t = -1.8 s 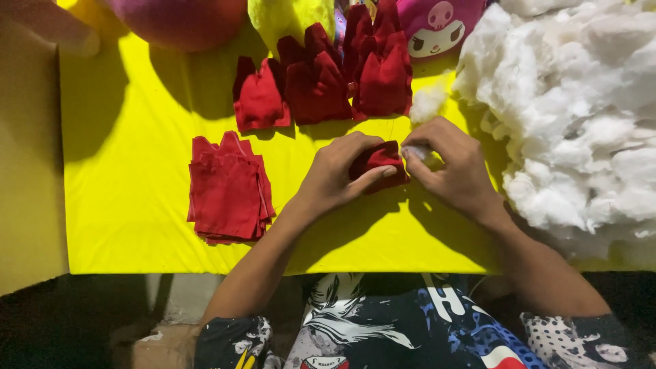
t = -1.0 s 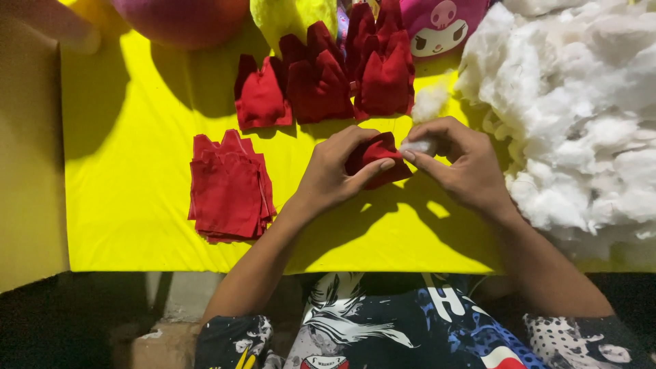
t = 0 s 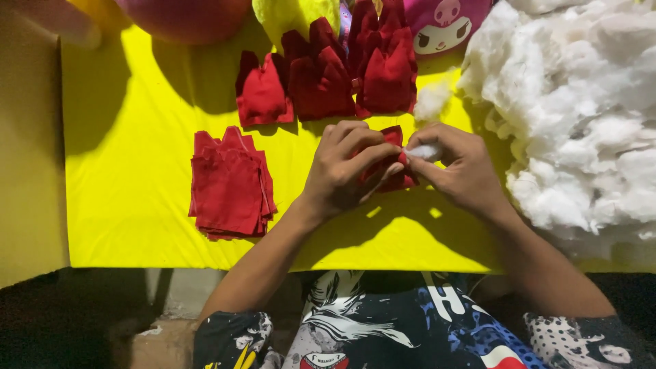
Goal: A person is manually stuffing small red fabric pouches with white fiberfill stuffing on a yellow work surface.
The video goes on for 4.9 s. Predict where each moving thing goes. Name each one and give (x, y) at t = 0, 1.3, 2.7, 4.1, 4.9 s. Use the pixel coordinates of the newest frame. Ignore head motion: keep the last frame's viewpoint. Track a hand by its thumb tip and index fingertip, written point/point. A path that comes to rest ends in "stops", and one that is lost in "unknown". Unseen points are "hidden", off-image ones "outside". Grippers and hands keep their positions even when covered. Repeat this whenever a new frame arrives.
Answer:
right hand: (405, 159)/(411, 150) (409, 163)/(401, 134) (409, 163)/(412, 147) (405, 170)/(412, 155) (404, 168)/(415, 159)

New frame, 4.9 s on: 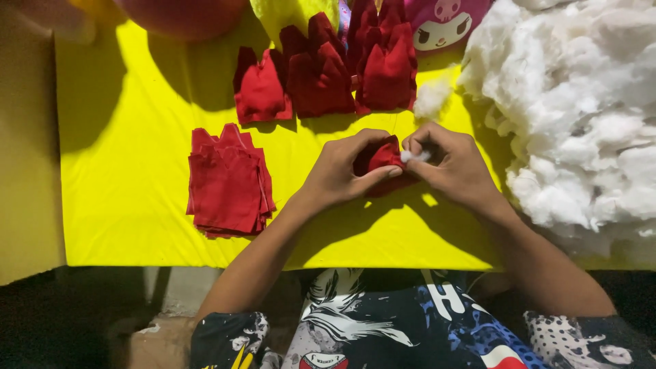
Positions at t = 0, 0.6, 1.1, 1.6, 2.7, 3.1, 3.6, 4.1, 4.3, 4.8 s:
red fabric pouch: (382, 164) (373, 158) (378, 163) (374, 161) (383, 177) (376, 179) (377, 181) (376, 182) (373, 179) (374, 185)
small white fiberfill tuft: (413, 156) (395, 148) hidden hidden hidden hidden hidden hidden hidden hidden
left hand: (396, 168)/(394, 137) (391, 159)/(383, 136) (400, 164)/(393, 141) (394, 161)/(386, 138) (395, 156)/(388, 144) (390, 152)/(389, 152) (386, 150)/(384, 150) (387, 148)/(384, 150) (384, 144)/(379, 148) (393, 152)/(390, 155)
right hand: (404, 165)/(415, 157) (404, 161)/(391, 149) (404, 162)/(389, 152) (404, 155)/(398, 146) (403, 158)/(390, 159) (389, 184)/(384, 182) (387, 182)/(382, 179) (383, 183)/(383, 184) (392, 180)/(385, 170) (388, 186)/(384, 181)

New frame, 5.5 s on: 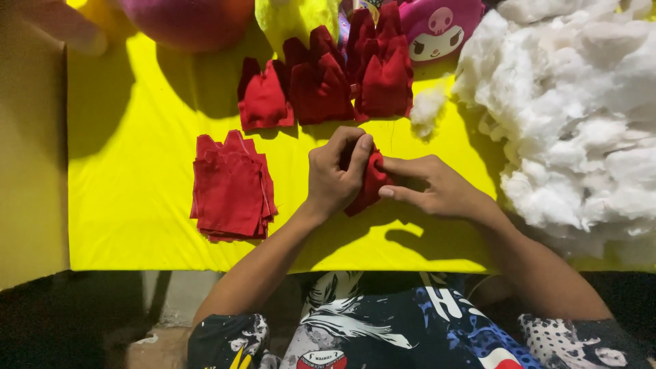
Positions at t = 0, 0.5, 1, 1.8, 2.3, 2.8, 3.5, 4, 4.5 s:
red fabric pouch: (369, 179) (374, 161) (375, 165) (375, 165) (372, 165) (371, 164) (373, 165) (375, 165) (382, 167)
left hand: (367, 136)/(372, 144) (390, 161)/(383, 130) (393, 162)/(386, 139) (389, 157)/(384, 141) (385, 157)/(384, 142) (382, 154)/(385, 142) (385, 154)/(388, 144) (389, 154)/(386, 146) (385, 156)/(379, 157)
right hand: (384, 191)/(364, 158) (396, 158)/(388, 140) (398, 173)/(381, 153) (399, 162)/(390, 155) (394, 160)/(398, 154) (396, 153)/(395, 149) (392, 159)/(398, 162) (398, 156)/(399, 159) (398, 155)/(397, 147)

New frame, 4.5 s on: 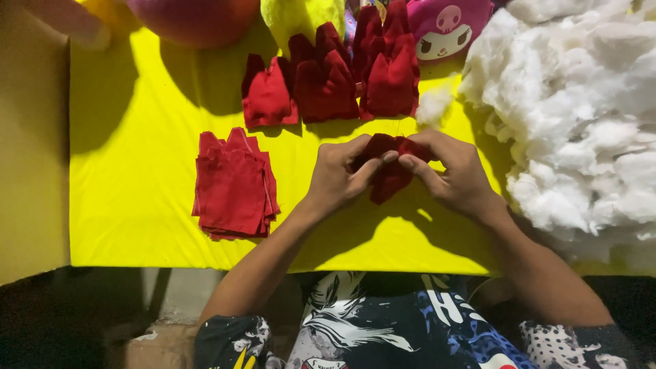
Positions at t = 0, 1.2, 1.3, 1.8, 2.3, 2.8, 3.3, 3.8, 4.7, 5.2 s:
red fabric pouch: (386, 167) (396, 142) (397, 142) (380, 136) (393, 149) (373, 131) (330, 130) (261, 94) (267, 95) (267, 95)
red fabric pouch: (231, 188) (231, 188) (231, 188) (231, 188) (231, 188) (231, 188) (231, 188) (231, 188) (231, 188) (212, 193)
left hand: (390, 157)/(384, 158) (396, 156)/(383, 154) (399, 160)/(387, 153) (387, 154)/(371, 149) (384, 172)/(371, 154) (363, 161)/(346, 163) (313, 166)/(300, 175) (240, 123)/(232, 126) (219, 143)/(225, 113) (197, 218)/(194, 200)
right hand: (403, 156)/(403, 148) (402, 161)/(404, 146) (404, 160)/(404, 144) (401, 166)/(409, 102) (435, 127)/(441, 103) (382, 182)/(376, 153) (354, 170)/(334, 143) (294, 137)/(262, 105) (269, 186)/(259, 167) (249, 229)/(246, 219)

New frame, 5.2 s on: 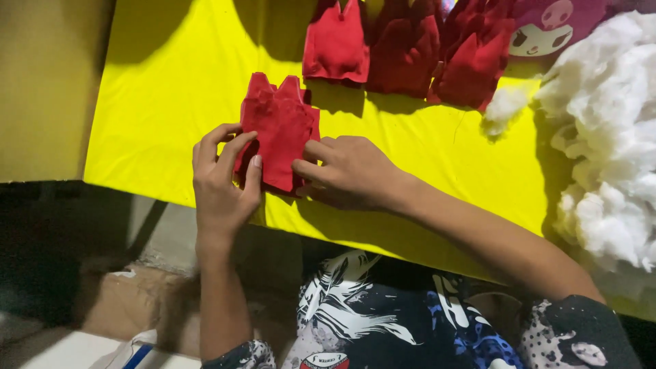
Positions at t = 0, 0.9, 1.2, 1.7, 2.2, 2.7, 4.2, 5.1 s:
red fabric pouch: (275, 135) (391, 164) (468, 158) (517, 129) (521, 117) (518, 121) (514, 122) (502, 120)
left hand: (254, 157)/(257, 138) (378, 163)/(399, 162) (444, 143)/(456, 150) (507, 125)/(511, 124) (516, 133)/(515, 129) (516, 136)/(515, 134) (506, 135)/(496, 136) (504, 136)/(494, 138)
right hand: (302, 183)/(304, 171) (401, 136)/(393, 132) (476, 124)/(468, 120) (517, 122)/(514, 119) (522, 130)/(520, 124) (519, 135)/(513, 135) (521, 136)/(518, 135) (509, 142)/(504, 140)

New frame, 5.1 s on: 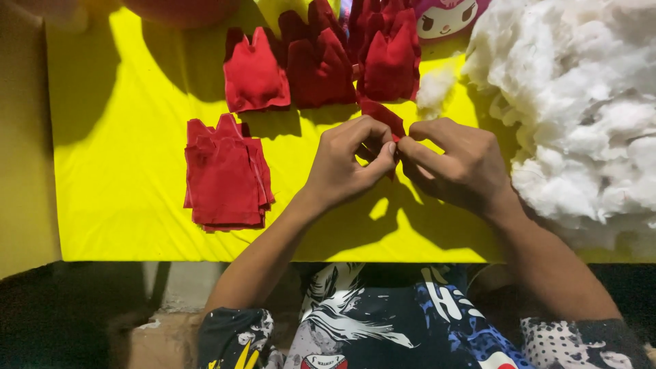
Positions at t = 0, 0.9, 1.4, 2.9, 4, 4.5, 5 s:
red fabric pouch: (385, 129) (370, 121) (369, 112) (390, 159) (379, 166) (377, 171) (379, 175)
left hand: (398, 142)/(390, 145) (395, 138)/(393, 137) (398, 135)/(396, 130) (395, 125)/(401, 133) (384, 123)/(392, 129) (390, 141)/(396, 134) (396, 151)/(407, 143)
right hand: (409, 144)/(402, 145) (408, 154)/(395, 142) (407, 151)/(393, 123) (392, 172)/(400, 167) (406, 161)/(389, 148) (394, 157)/(386, 156) (396, 174)/(390, 175)

